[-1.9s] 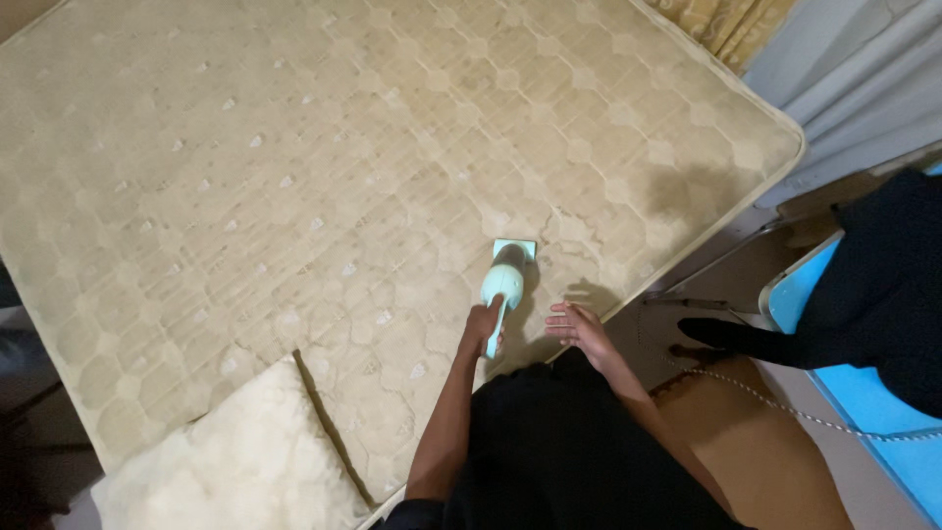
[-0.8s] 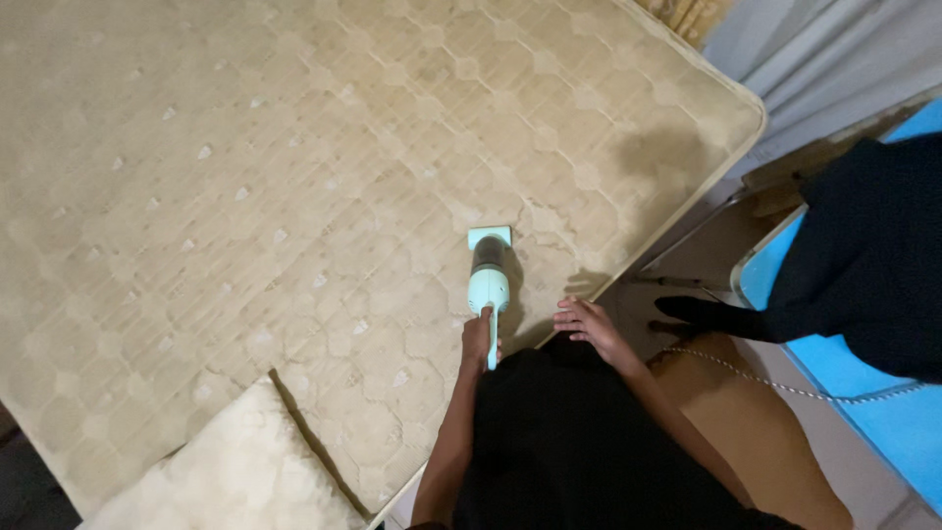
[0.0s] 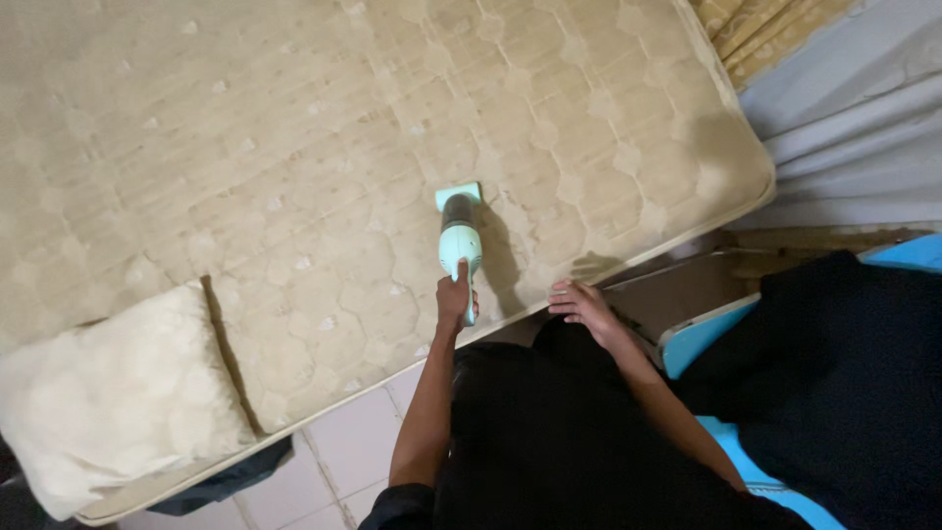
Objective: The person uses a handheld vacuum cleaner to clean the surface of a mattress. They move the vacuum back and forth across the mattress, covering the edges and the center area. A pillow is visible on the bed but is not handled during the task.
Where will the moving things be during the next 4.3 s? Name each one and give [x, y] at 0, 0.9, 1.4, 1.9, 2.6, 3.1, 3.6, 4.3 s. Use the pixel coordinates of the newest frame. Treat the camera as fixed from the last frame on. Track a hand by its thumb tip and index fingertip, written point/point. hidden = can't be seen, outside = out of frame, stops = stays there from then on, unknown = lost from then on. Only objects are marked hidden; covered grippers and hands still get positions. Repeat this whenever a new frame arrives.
mint green handheld vacuum cleaner: [461, 246] [524, 276] [508, 261] [491, 234] [590, 256] [585, 231] [603, 234] [531, 94]
left hand: [462, 260]/[471, 288] [531, 293]/[550, 316] [516, 277]/[535, 295] [501, 249]/[518, 267] [596, 281]/[596, 297] [584, 283]/[578, 282] [573, 265]/[573, 262] [539, 241]/[536, 241]
right hand: [568, 283]/[553, 290] [558, 274]/[550, 289] [566, 272]/[552, 276] [577, 269]/[564, 277] [603, 281]/[598, 294] [603, 257]/[584, 267] [627, 251]/[611, 272] [540, 97]/[540, 126]

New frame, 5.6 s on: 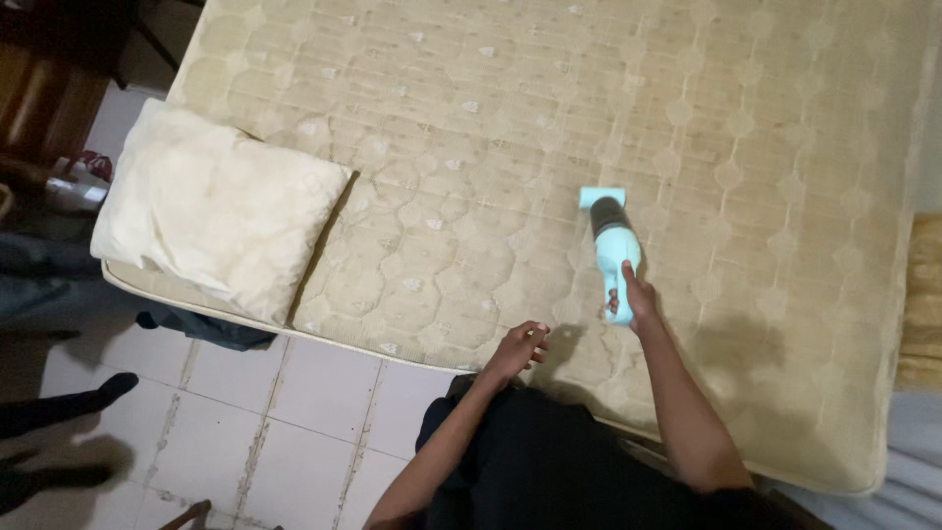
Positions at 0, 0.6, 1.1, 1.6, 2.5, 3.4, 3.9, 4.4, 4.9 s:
mint green handheld vacuum cleaner: [617, 249] [567, 322] [588, 266] [593, 234] [602, 309] [591, 365] [643, 340] [687, 311] [698, 340]
left hand: [544, 327]/[549, 332] [511, 290]/[517, 302] [515, 279]/[519, 293] [502, 256]/[510, 270] [516, 264]/[524, 279] [518, 284]/[527, 299] [556, 314]/[559, 328] [583, 316]/[588, 328] [598, 329]/[604, 337]
right hand: [625, 260]/[614, 279] [571, 344]/[554, 360] [588, 284]/[574, 302] [595, 249]/[579, 271] [601, 322]/[578, 333] [582, 386]/[592, 394] [633, 359]/[630, 357] [679, 329]/[673, 330] [688, 369]/[692, 359]

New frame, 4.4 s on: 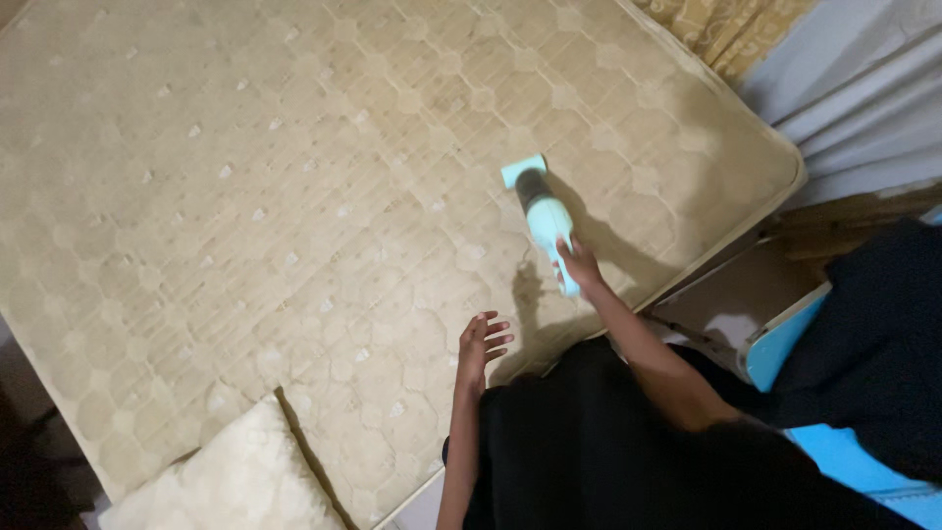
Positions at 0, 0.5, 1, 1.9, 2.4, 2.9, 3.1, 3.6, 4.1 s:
mint green handheld vacuum cleaner: [548, 221] [573, 233] [550, 190] [505, 156] [558, 202] [517, 163] [522, 168] [593, 227] [529, 142]
left hand: [482, 315]/[498, 314] [497, 315]/[512, 310] [473, 318]/[487, 306] [476, 305]/[492, 294] [513, 272]/[526, 267] [537, 253]/[547, 249] [528, 257]/[540, 252] [540, 250]/[563, 250] [540, 255]/[554, 255]
right hand: [556, 240]/[556, 241] [588, 259]/[585, 247] [546, 198]/[552, 193] [511, 179]/[524, 147] [575, 223]/[580, 195] [525, 181]/[538, 154] [532, 187]/[544, 161] [614, 247]/[620, 221] [541, 157]/[551, 132]

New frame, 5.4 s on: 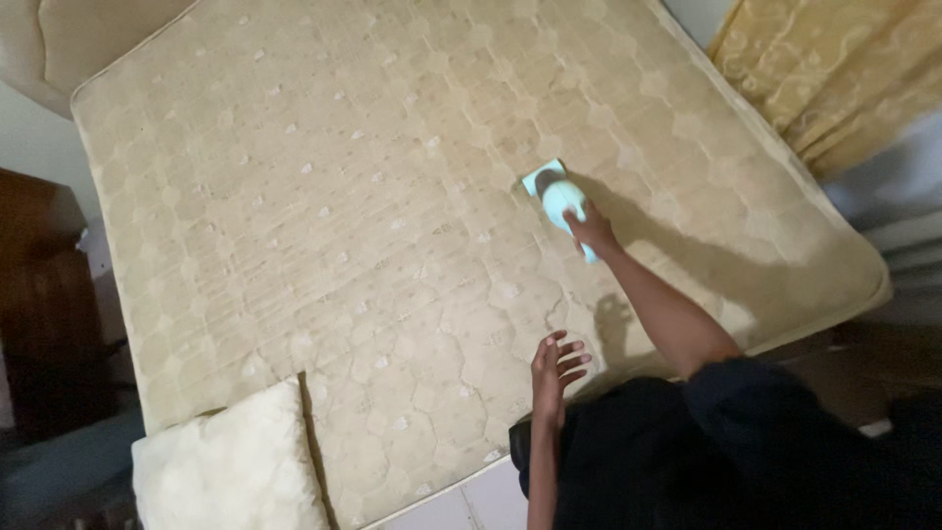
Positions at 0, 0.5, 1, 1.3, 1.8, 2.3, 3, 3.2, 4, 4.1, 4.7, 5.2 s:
mint green handheld vacuum cleaner: [562, 203] [585, 262] [576, 250] [551, 206] [572, 256] [549, 210] [581, 275] [574, 275] [563, 299] [565, 298] [546, 282] [533, 286]
left hand: [549, 339]/[565, 335] [536, 350]/[552, 345] [534, 344]/[546, 339] [525, 344]/[537, 339] [531, 334]/[543, 331] [568, 320]/[576, 318] [575, 306]/[582, 308] [581, 313]/[581, 311] [565, 320]/[566, 319] [566, 321]/[566, 318] [533, 330]/[539, 332] [535, 333]/[524, 322]
right hand: [566, 217]/[582, 206] [591, 280]/[617, 257] [579, 270]/[604, 249] [551, 219]/[577, 205] [579, 275]/[597, 258] [550, 225]/[572, 212] [593, 287]/[582, 307] [588, 279]/[578, 297] [577, 303]/[562, 322] [578, 301]/[566, 321] [552, 286]/[539, 310] [538, 286]/[523, 305]

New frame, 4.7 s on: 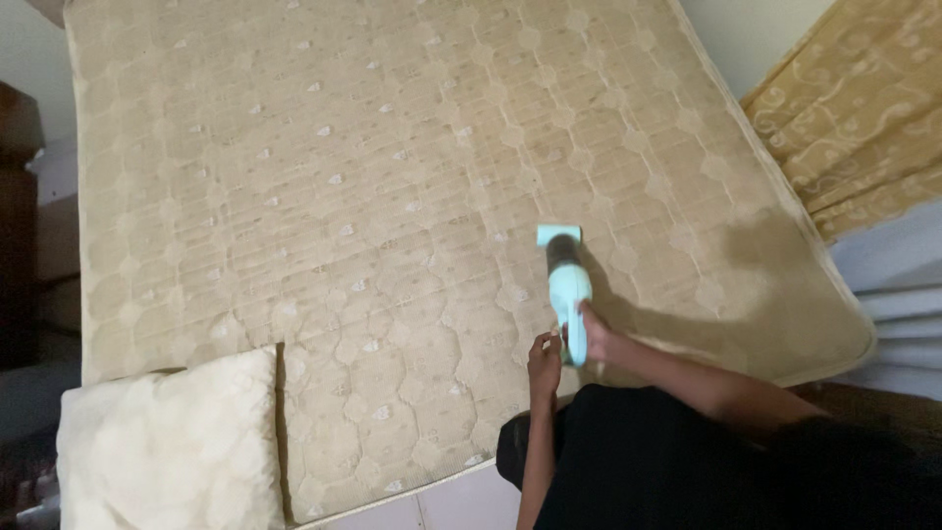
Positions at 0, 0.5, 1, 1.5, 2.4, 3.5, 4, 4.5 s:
mint green handheld vacuum cleaner: [570, 289] [559, 290] [588, 299] [633, 270] [618, 296] [650, 307] [636, 212] [633, 293]
left hand: [556, 333]/[558, 337] [560, 336]/[546, 324] [587, 366]/[573, 359] [588, 361]/[586, 359] [592, 366]/[590, 363] [591, 361]/[589, 358] [582, 345]/[581, 344] [627, 336]/[623, 328]
right hand: [575, 293]/[558, 315] [559, 291]/[542, 308] [597, 307]/[579, 324] [623, 290]/[618, 303] [616, 314]/[613, 329] [660, 325]/[646, 336] [639, 224]/[626, 238] [643, 312]/[625, 320]

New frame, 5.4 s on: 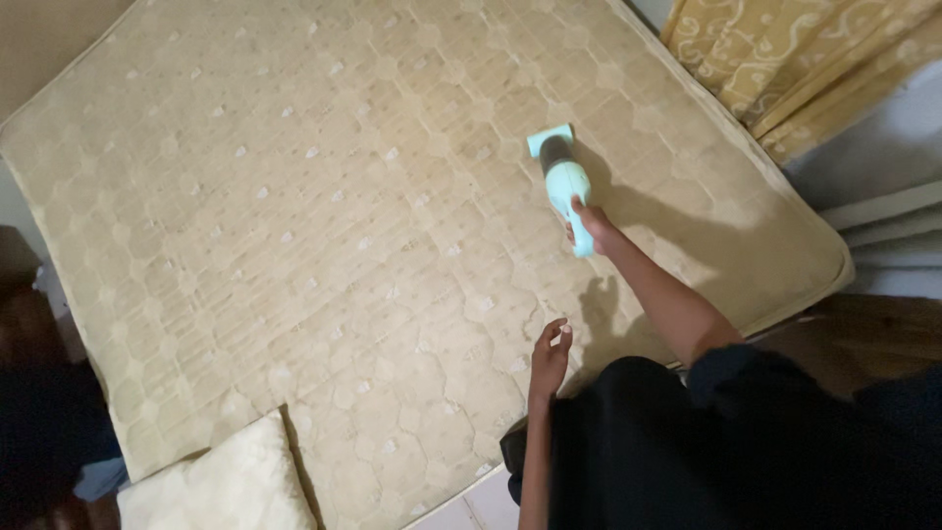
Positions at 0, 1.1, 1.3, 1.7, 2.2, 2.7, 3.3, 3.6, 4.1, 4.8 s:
mint green handheld vacuum cleaner: [567, 185] [580, 178] [591, 238] [593, 229] [589, 212] [595, 335] [562, 361] [536, 418] [615, 320] [544, 411]
left hand: [568, 329]/[564, 321] [557, 325]/[555, 317] [558, 323]/[556, 316] [555, 326]/[555, 321] [553, 341]/[553, 335] [534, 379]/[537, 369] [466, 459]/[474, 445] [476, 459]/[483, 437] [464, 438]/[471, 425] [475, 434]/[493, 430]
right hand: [571, 192]/[565, 213] [584, 185]/[575, 208] [601, 253]/[590, 270] [603, 242]/[593, 259] [599, 223]/[588, 245] [609, 350]/[598, 368] [563, 376]/[548, 391] [534, 429]/[515, 437] [603, 323]/[583, 330] [539, 420]/[514, 433]

